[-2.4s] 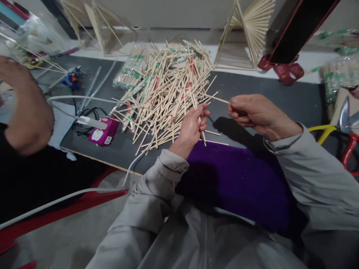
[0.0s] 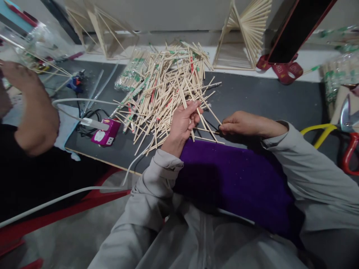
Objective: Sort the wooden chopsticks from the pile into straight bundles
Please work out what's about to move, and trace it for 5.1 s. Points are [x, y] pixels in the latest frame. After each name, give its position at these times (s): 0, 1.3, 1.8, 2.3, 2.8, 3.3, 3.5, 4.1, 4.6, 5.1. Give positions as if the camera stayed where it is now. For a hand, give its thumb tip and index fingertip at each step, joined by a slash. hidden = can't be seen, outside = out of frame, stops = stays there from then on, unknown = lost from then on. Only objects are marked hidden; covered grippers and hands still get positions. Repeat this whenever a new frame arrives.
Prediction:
bundle of wooden chopsticks: [187, 112] [201, 120] [209, 118] [212, 114] [215, 115] [216, 115] [218, 114] [215, 116] [202, 119] [213, 121]
wooden chopstick: [204, 121] [211, 118] [219, 124] [218, 126] [219, 127] [220, 126] [219, 125] [219, 126] [204, 119] [214, 126]
wooden chopstick: [209, 109] [209, 109] [209, 109] [209, 109] [209, 109] [209, 109] [209, 109] [209, 109] [209, 109] [217, 111]
left hand: [200, 100]/[201, 106] [213, 115]/[222, 117] [224, 123]/[229, 129] [228, 122]/[220, 125] [228, 124]/[220, 128] [230, 123]/[222, 128] [229, 120]/[224, 126] [228, 124]/[221, 127] [209, 104]/[210, 113] [226, 119]/[228, 125]
right hand: [218, 130]/[226, 137] [224, 124]/[236, 134] [237, 92]/[233, 103] [227, 101]/[224, 100] [228, 106]/[226, 104] [226, 104]/[232, 106] [226, 105]/[229, 105] [227, 106]/[231, 107] [230, 102]/[235, 107] [220, 117]/[224, 121]

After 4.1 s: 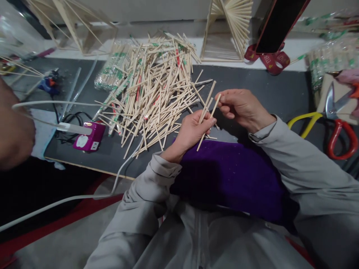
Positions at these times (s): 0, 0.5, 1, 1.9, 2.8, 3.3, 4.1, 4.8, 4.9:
bundle of wooden chopsticks: [204, 112] [191, 116] [202, 117] [185, 100] [167, 90] [167, 96] [200, 110] stops
wooden chopstick: [209, 123] [193, 116] [204, 123] hidden hidden hidden hidden hidden hidden
wooden chopstick: [205, 108] [205, 108] [205, 107] [197, 94] [178, 79] [177, 85] [205, 123] [201, 126] [202, 126]
left hand: [218, 119]/[212, 124] [197, 100]/[199, 109] [215, 115]/[217, 121] [199, 86]/[197, 93] [190, 84]/[190, 87] [182, 83]/[185, 84] [218, 115]/[217, 116] [218, 111]/[215, 118] [217, 112]/[215, 118]
right hand: [216, 101]/[219, 102] [219, 97]/[224, 102] [211, 113]/[214, 117] [208, 115]/[209, 121] [208, 122]/[207, 124] [215, 114]/[215, 114] [219, 94]/[220, 97] [217, 98]/[215, 98] [217, 100]/[215, 100]

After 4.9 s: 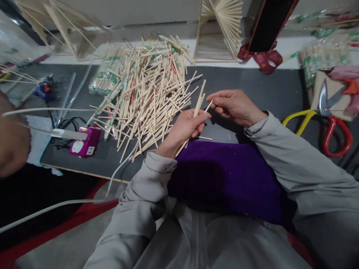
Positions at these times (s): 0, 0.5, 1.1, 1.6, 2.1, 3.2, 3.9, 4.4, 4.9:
bundle of wooden chopsticks: [196, 114] [197, 113] [196, 111] [193, 118] [192, 114] [189, 112] [197, 115] [181, 114] [200, 123]
wooden chopstick: [195, 128] [197, 128] [197, 127] [196, 124] [198, 125] [196, 121] [205, 128] [184, 113] [202, 126]
left hand: [211, 113]/[209, 120] [211, 115]/[209, 120] [209, 113]/[212, 119] [206, 109]/[212, 117] [211, 113]/[204, 119] [201, 101]/[205, 113] [210, 113]/[212, 119] [187, 92]/[192, 100] [211, 117]/[213, 120]
right hand: [210, 102]/[208, 101] [214, 104]/[209, 102] [213, 102]/[210, 101] [210, 99]/[213, 98] [214, 98]/[212, 97] [208, 106]/[209, 110] [213, 101]/[215, 102] [215, 102]/[216, 103] [223, 88]/[221, 94]

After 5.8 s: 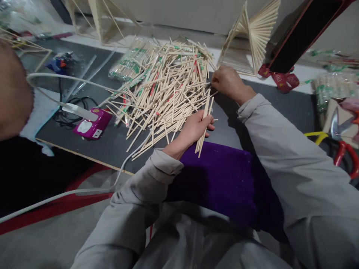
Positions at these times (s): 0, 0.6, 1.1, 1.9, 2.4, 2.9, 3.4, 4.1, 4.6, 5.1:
bundle of wooden chopsticks: [204, 123] [194, 111] [196, 113] [209, 115] [207, 115] [207, 114] [206, 114] [209, 115] [209, 115] [212, 116]
wooden chopstick: [201, 84] [225, 109] [216, 113] [225, 123] [223, 126] [223, 119] [221, 123] [223, 122] [221, 126] [222, 130]
left hand: [212, 117]/[213, 122] [200, 103]/[201, 104] [211, 95]/[209, 101] [224, 114]/[219, 115] [225, 115]/[217, 117] [227, 110]/[222, 113] [225, 113]/[223, 113] [229, 122]/[223, 115] [225, 123]/[225, 117] [230, 128]/[226, 122]
right hand: [214, 84]/[215, 84] [230, 117]/[232, 120] [220, 127]/[224, 131] [220, 121]/[225, 129] [223, 123]/[227, 133] [224, 121]/[225, 125] [225, 119]/[225, 120] [223, 119]/[224, 121] [231, 115]/[229, 118] [230, 112]/[231, 116]

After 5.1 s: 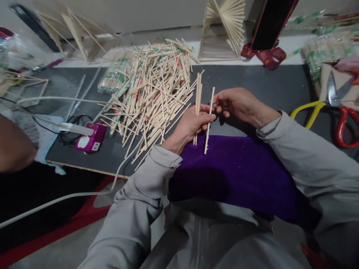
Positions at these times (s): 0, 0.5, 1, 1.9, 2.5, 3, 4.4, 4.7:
bundle of wooden chopsticks: [197, 109] [200, 110] [199, 109] [199, 107] [188, 107] [189, 108] [185, 105] [186, 106]
wooden chopstick: [209, 120] [211, 121] [211, 121] [211, 117] [206, 114] stops
left hand: [217, 117]/[213, 112] [218, 114]/[211, 117] [218, 112]/[212, 116] [220, 113]/[215, 117] [205, 103]/[202, 109] [208, 103]/[202, 113] [205, 99]/[200, 105] [208, 101]/[201, 108]
right hand: [214, 101]/[215, 105] [210, 104]/[214, 107] [215, 106]/[212, 110] [215, 105]/[215, 109] [207, 113]/[210, 116] [203, 118]/[210, 123] [212, 105]/[215, 107] [202, 117]/[209, 122]

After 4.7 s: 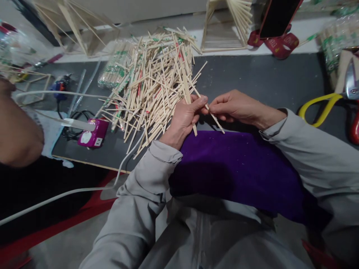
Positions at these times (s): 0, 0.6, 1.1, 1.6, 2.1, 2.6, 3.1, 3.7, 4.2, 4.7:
bundle of wooden chopsticks: [188, 99] [188, 99] [183, 98] [185, 99] [186, 99] [185, 97] [183, 97] [184, 97] [188, 99] [178, 94]
wooden chopstick: [208, 108] [210, 107] [204, 103] [206, 105] [206, 108] [206, 105] [204, 104] [204, 105] [208, 108] [200, 100]
left hand: [211, 94]/[204, 102] [213, 93]/[206, 102] [202, 86]/[199, 95] [207, 89]/[201, 100] [209, 91]/[202, 103] [203, 88]/[203, 93] [201, 87]/[200, 93] [205, 89]/[201, 96] [209, 91]/[204, 100] [196, 82]/[198, 89]
right hand: [205, 111]/[212, 117] [207, 111]/[212, 116] [219, 99]/[221, 105] [207, 115]/[211, 117] [207, 116]/[211, 120] [206, 111]/[214, 115] [210, 102]/[214, 112] [211, 107]/[211, 110] [203, 112]/[211, 115] [216, 103]/[219, 106]

